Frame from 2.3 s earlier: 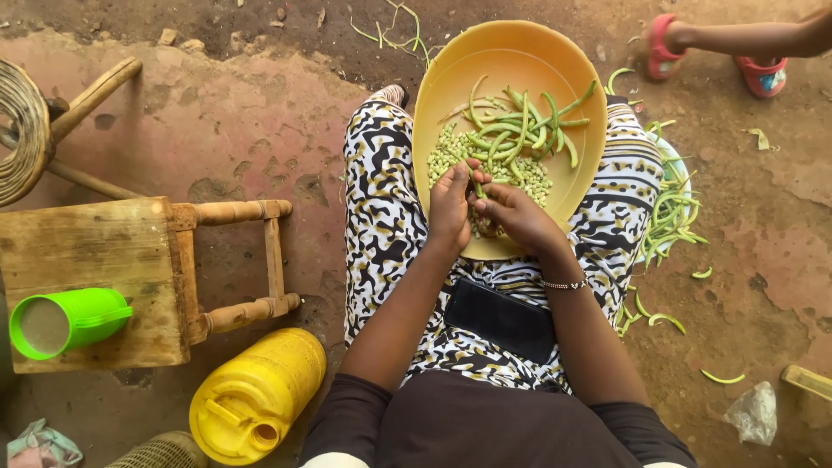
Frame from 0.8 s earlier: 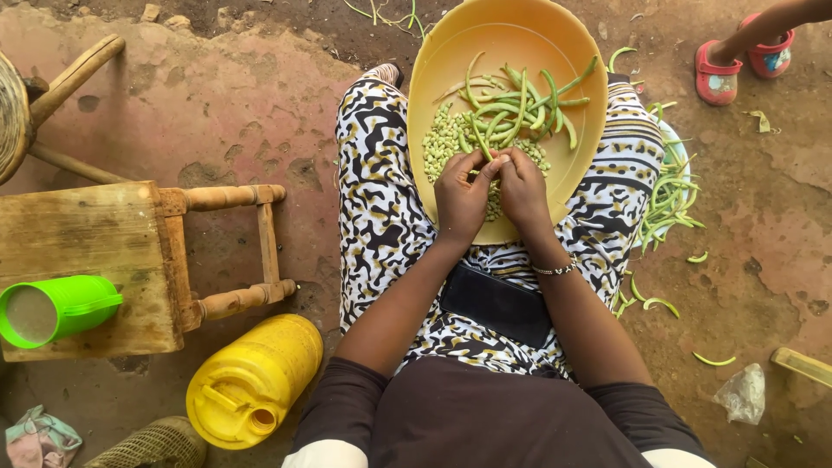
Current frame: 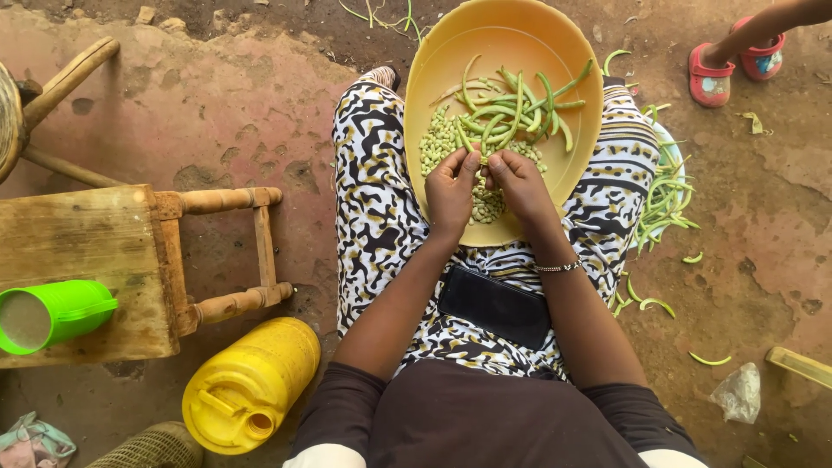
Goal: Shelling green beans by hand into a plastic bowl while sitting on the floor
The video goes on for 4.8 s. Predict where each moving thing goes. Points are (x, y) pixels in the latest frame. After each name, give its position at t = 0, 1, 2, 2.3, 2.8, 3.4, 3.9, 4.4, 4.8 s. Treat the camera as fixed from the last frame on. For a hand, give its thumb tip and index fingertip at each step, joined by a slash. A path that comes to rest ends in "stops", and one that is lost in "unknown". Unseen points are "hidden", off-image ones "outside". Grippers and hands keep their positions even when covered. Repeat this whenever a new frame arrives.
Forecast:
green bean pod: (482, 153) (477, 153) (499, 160) (499, 163) (506, 152) (498, 166) (505, 159) stops
left hand: (477, 155)/(477, 147) (482, 161)/(474, 143) (490, 161)/(495, 157) (490, 159)/(495, 159) (497, 166)/(498, 159) (489, 161)/(491, 166) (502, 171)/(504, 169) (497, 165)/(503, 173) (498, 169)/(494, 175)
right hand: (493, 154)/(483, 169) (488, 161)/(482, 163) (512, 142)/(500, 153) (511, 146)/(504, 154) (510, 143)/(522, 132) (508, 150)/(508, 125) (508, 147)/(507, 137) (508, 150)/(494, 139) (498, 152)/(499, 148)

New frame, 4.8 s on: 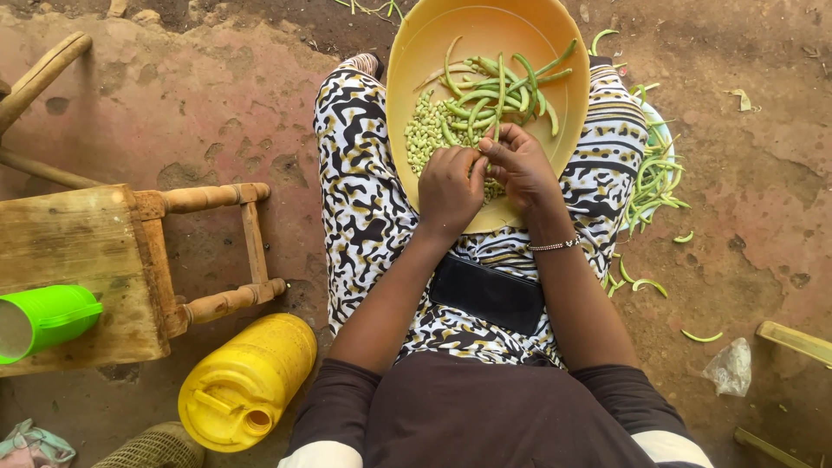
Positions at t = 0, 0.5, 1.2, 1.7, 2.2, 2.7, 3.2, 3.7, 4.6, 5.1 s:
green bean pod: (493, 140) (486, 146) (484, 138) (488, 147) (478, 143) (461, 131) (447, 130) (443, 135) (448, 140) (451, 143)
left hand: (485, 157)/(481, 164) (468, 146)/(472, 161) (474, 146)/(476, 154) (478, 148)/(480, 153) (465, 142)/(475, 149) (456, 137)/(457, 133) (455, 135)/(449, 129) (461, 142)/(460, 137) (457, 142)/(458, 141) (464, 148)/(465, 141)
right hand: (485, 139)/(486, 136) (478, 151)/(479, 127) (501, 121)/(483, 125) (493, 128)/(496, 122) (487, 138)/(487, 130) (465, 153)/(470, 148) (463, 159)/(467, 149) (478, 145)/(468, 146) (475, 158)/(469, 141) (472, 160)/(464, 144)

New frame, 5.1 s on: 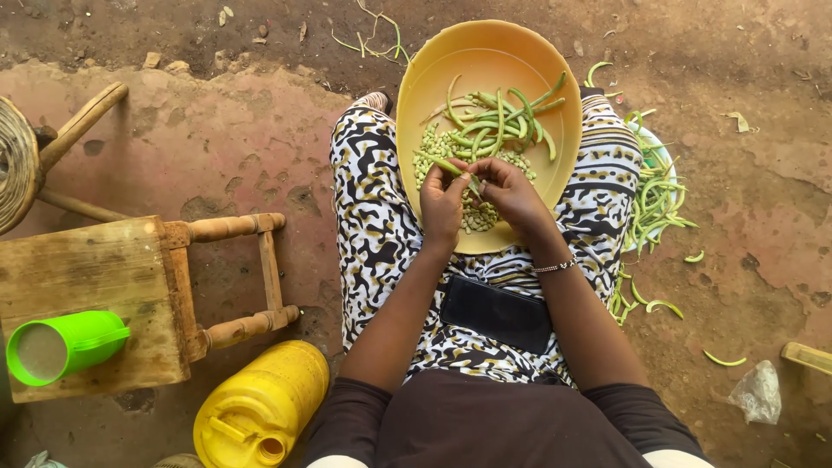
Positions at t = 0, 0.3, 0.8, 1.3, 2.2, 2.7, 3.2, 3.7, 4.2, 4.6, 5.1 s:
green bean pod: (455, 170) (432, 172) (447, 170) (459, 155) (466, 166) (467, 166) (461, 161) (466, 165) (463, 166) (460, 163) (456, 180)
left hand: (467, 175)/(468, 169) (452, 184)/(449, 183) (427, 159)/(453, 165) (470, 160)/(467, 148) (463, 161)/(472, 163) (465, 164)/(479, 170) (463, 164)/(477, 163) (470, 168)/(471, 163) (472, 167)/(474, 163) (465, 169)/(471, 165) (444, 158)/(459, 180)
right hand: (475, 186)/(468, 171) (496, 157)/(492, 152) (472, 173)/(479, 163) (497, 160)/(483, 163) (481, 171)/(475, 184) (486, 170)/(480, 186) (476, 175)/(473, 169) (473, 175)/(478, 172) (481, 165)/(482, 172) (475, 176)/(478, 169) (494, 181)/(485, 142)

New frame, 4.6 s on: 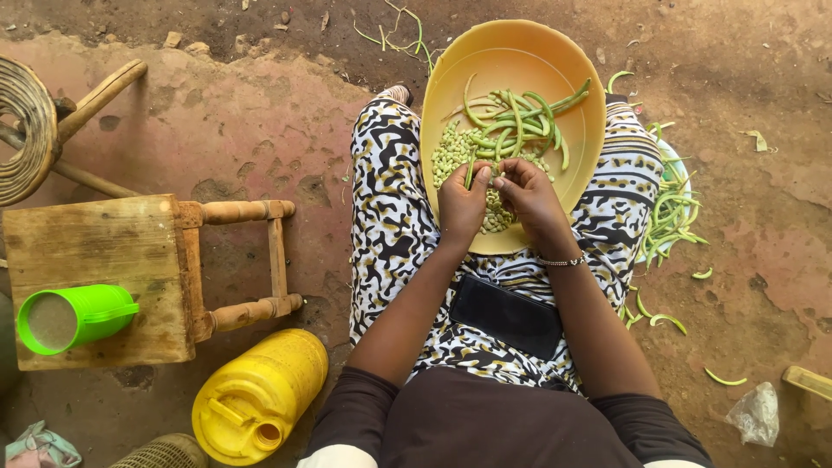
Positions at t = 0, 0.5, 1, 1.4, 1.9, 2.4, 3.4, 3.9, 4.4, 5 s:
green bean pod: (478, 165) (474, 182) (481, 169) (485, 175) (496, 170) (500, 172) (507, 172) (505, 173) (505, 170) (506, 178)
left hand: (483, 172)/(489, 167) (464, 159)/(476, 182) (492, 171)/(492, 172) (485, 168)/(492, 170) (495, 169)/(505, 178) (486, 166)/(495, 175) (513, 180)/(508, 183) (495, 171)/(502, 180) (497, 166)/(499, 174) (507, 180)/(509, 177)
right hand: (492, 179)/(496, 172) (511, 185)/(505, 145) (507, 175)/(503, 170) (504, 177)/(501, 197) (512, 171)/(515, 178) (507, 178)/(509, 166) (523, 166)/(520, 162) (509, 175)/(511, 156) (527, 164)/(520, 162) (522, 167)/(515, 161)

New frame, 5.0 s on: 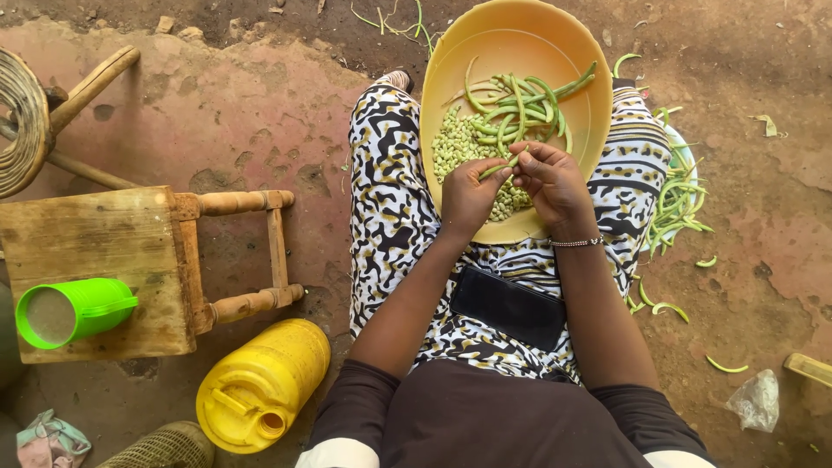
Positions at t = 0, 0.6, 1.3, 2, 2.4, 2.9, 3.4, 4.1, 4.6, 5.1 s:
green bean pod: (506, 165) (502, 168) (494, 159) (492, 154) (473, 181) (480, 177) (479, 175) (512, 155) hidden hidden
left hand: (506, 167)/(508, 164) (502, 170)/(507, 165) (492, 153)/(490, 165) (502, 153)/(501, 160) (462, 140)/(483, 144) (472, 145)/(482, 139) (448, 140)/(470, 138) (438, 136)/(475, 123) (459, 142)/(470, 128) (437, 138)/(455, 122)
right hand: (522, 154)/(515, 147) (511, 162)/(507, 146) (507, 166)/(506, 153) (505, 166)/(509, 152) (487, 164)/(485, 155) (533, 136)/(530, 133) (505, 155)/(503, 147) (503, 166)/(501, 153) (691, 244)/(701, 224) (493, 144)/(494, 111)

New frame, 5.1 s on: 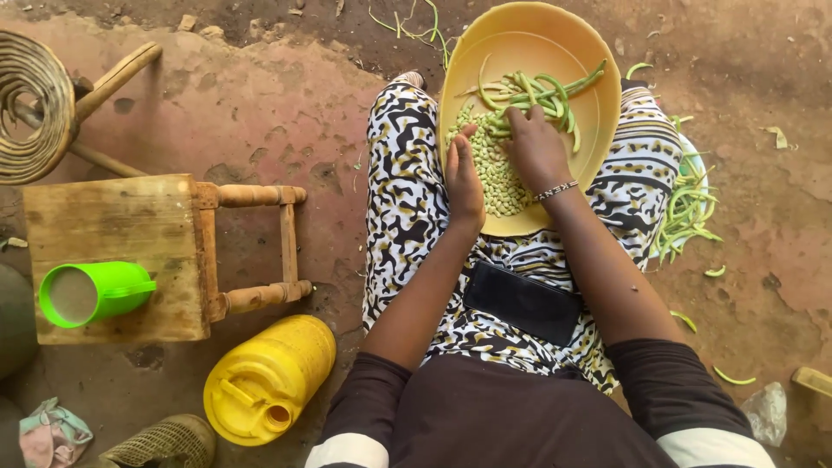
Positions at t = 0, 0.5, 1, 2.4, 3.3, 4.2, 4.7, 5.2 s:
curved green bean pod: hidden (570, 96) (528, 144) (531, 151) (518, 147) (506, 174) (511, 161) (508, 155)
left hand: (457, 139)/(474, 124) (486, 141)/(493, 131) (520, 156)/(524, 149) (523, 168)/(527, 161) (510, 162)/(503, 156) (500, 152)/(505, 168) (512, 158)/(509, 172) (511, 163)/(511, 174)
right hand: (510, 148)/(512, 116) (561, 89)/(568, 83) (534, 133)/(542, 135) (544, 138)/(539, 130) (528, 145)/(521, 134) (515, 145)/(511, 141) (515, 151)/(511, 149) (514, 149)/(501, 128)

